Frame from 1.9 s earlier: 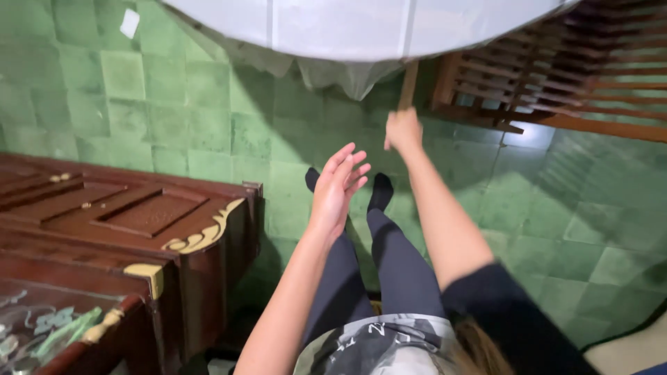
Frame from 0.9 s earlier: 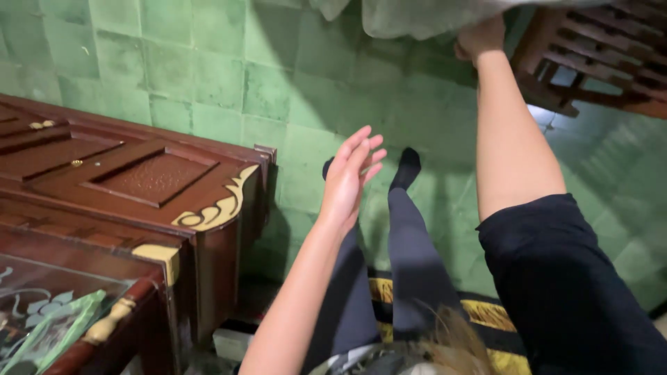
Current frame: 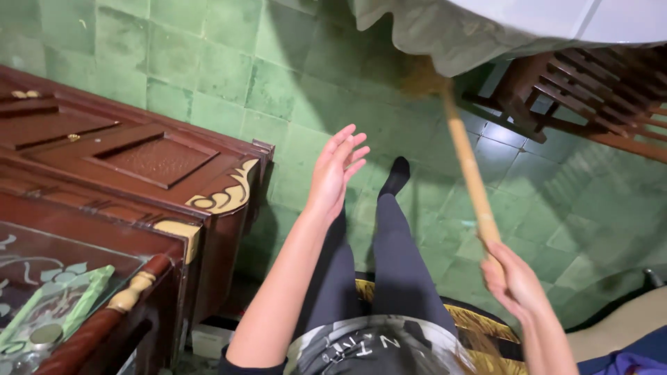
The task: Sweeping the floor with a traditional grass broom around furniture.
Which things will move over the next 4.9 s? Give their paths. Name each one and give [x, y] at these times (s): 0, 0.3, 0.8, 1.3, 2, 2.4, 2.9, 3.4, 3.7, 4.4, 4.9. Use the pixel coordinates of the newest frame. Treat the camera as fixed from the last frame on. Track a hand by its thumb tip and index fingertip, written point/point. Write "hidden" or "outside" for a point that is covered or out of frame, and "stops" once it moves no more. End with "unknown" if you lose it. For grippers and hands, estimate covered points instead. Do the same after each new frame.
grass broom with wooden handle: [452, 112] [457, 124] [254, 43] [298, 139] [139, 39] [184, 41] outside outside outside outside outside
left hand: [349, 139]/[353, 127] [308, 152]/[315, 138] [252, 156]/[260, 139] [195, 152]/[207, 133] [118, 87]/[132, 75] [77, 19]/[98, 15] outside outside outside outside outside
right hand: [489, 241]/[473, 234] [441, 214]/[448, 219] [311, 112]/[318, 123] [340, 190]/[344, 196] [288, 125]/[291, 120] [255, 23]/[259, 27] outside outside outside outside outside

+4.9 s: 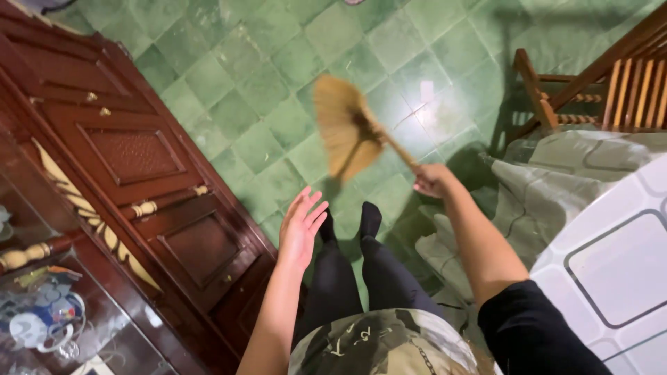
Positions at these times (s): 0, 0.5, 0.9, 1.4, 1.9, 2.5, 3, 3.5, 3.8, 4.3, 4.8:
grass broom with wooden handle: [384, 136] [412, 146] [378, 238] [408, 353] outside [431, 365] outside [408, 275] [436, 280] [469, 285] [461, 287]
left hand: [304, 200]/[308, 189] [318, 165]/[325, 154] [355, 197]/[367, 189] [416, 338]/[420, 329] [440, 368]/[436, 353] [439, 356]/[438, 339] [445, 360]/[447, 349] [400, 266]/[403, 256] [382, 225]/[386, 218] [355, 209]/[357, 204] [374, 203]/[377, 200]
right hand: [411, 171]/[416, 176] [429, 259]/[426, 255] [357, 328]/[344, 319] outside outside [393, 373]/[385, 369] outside [363, 304]/[359, 304] [369, 334]/[382, 329] [443, 284]/[452, 289] [420, 305]/[426, 301]

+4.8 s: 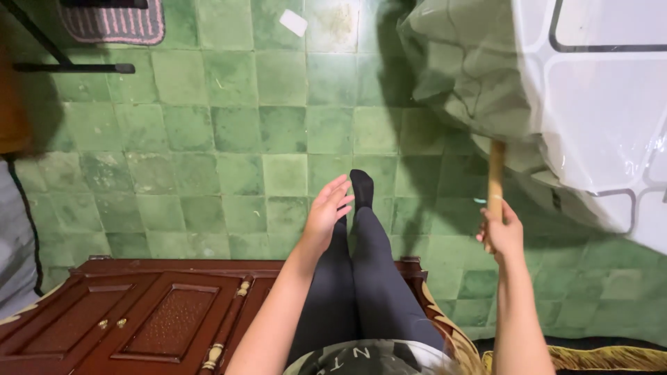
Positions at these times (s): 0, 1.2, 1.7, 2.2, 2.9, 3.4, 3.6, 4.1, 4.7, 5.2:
grass broom with wooden handle: [497, 154] [404, 178] [317, 109] [296, 269] [274, 9] [255, 170] [266, 232] [243, 67] [166, 282] [104, 203]
left hand: [340, 190]/[343, 179] [304, 220]/[308, 202] [287, 235]/[290, 214] [251, 264]/[253, 240] [258, 196]/[263, 179] [227, 180]/[233, 166] [228, 191]/[233, 177] [216, 239]/[225, 223] [130, 292]/[144, 271] [86, 330]/[104, 307]
right hand: [479, 207]/[482, 197] [442, 304]/[451, 278] [359, 161]/[367, 172] [390, 303]/[382, 289] [349, 51]/[340, 36] [421, 190]/[390, 164] [341, 219]/[345, 217] [322, 93]/[321, 86] [223, 258]/[225, 250] [180, 241]/[190, 227]

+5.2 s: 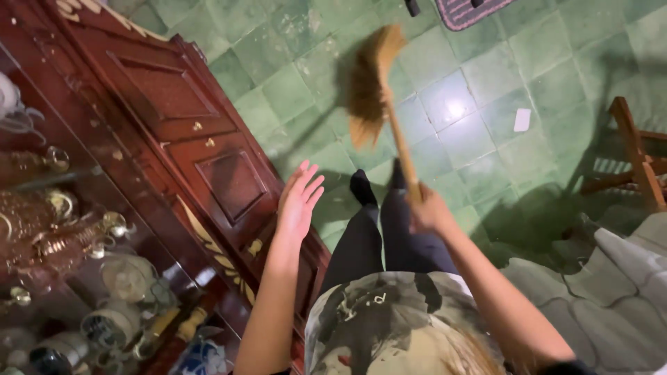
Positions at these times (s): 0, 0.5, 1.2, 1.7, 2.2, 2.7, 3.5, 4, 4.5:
grass broom with wooden handle: [391, 112] [259, 80] [352, 7] [362, 41] [375, 71] [431, 107] [447, 268] [498, 198] [613, 88]
left hand: [305, 175]/[307, 165] [293, 109]/[296, 103] [266, 61]/[275, 63] [262, 45]/[271, 45] [325, 48]/[332, 49] [384, 67]/[388, 66] [504, 116]/[499, 115] [539, 86]/[530, 89] [593, 26]/[579, 32]
right hand: [407, 196]/[410, 191] [296, 129]/[299, 138] [350, 99]/[347, 104] [356, 98]/[352, 105] [336, 193]/[340, 186] [419, 160]/[415, 162] outside [469, 225]/[461, 232] [569, 124]/[558, 126]

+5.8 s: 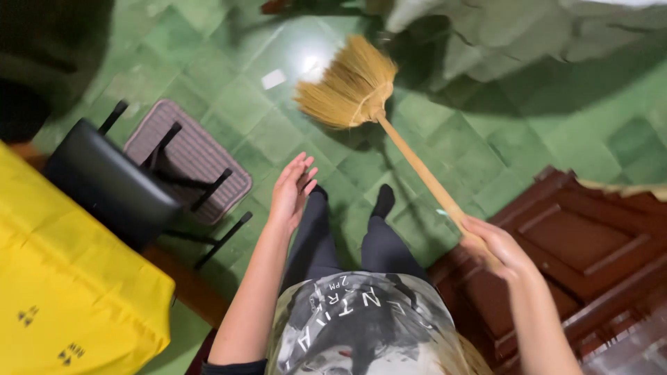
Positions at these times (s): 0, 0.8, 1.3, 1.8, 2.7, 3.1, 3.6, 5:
grass broom with wooden handle: [388, 127] [438, 155] [442, 113] [378, 81] [475, 222] [503, 279] [487, 324] [446, 289]
left hand: [297, 163]/[301, 153] [376, 183]/[380, 176] [362, 157]/[367, 148] [322, 177]/[327, 168] [391, 183]/[396, 170] [460, 179]/[464, 170] [501, 251]/[505, 240] [529, 230]/[527, 220]
right hand: [467, 221]/[455, 218] [437, 194]/[437, 197] [531, 203]/[519, 197] [394, 129]/[393, 131] [481, 279]/[471, 274] [520, 310]/[518, 312] [516, 355]/[516, 356] [479, 332]/[485, 316]

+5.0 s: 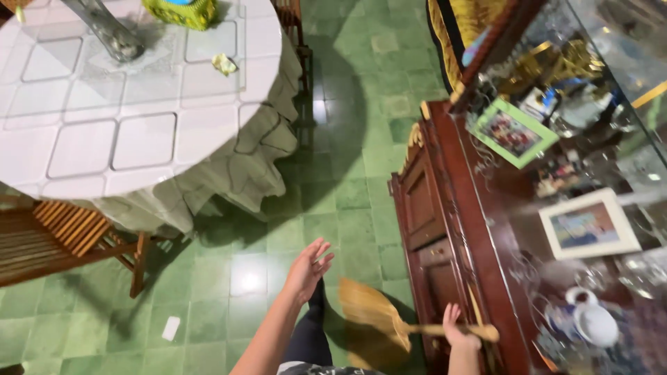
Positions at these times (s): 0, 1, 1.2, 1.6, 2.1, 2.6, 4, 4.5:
slatted wooden folding chair: [50, 234] [50, 234] [50, 234] [50, 234] [50, 234] [22, 247] [37, 241] outside
left hand: [314, 246]/[321, 240] [203, 181]/[208, 177] [171, 198]/[174, 193] [82, 279]/[85, 279] outside outside outside [22, 271]/[18, 295]
right hand: [472, 332]/[459, 314] [270, 163]/[268, 170] [236, 167]/[236, 172] [179, 203]/[180, 213] [122, 234]/[130, 240] [146, 230]/[149, 234] [175, 197]/[178, 198] [157, 237]/[159, 239]

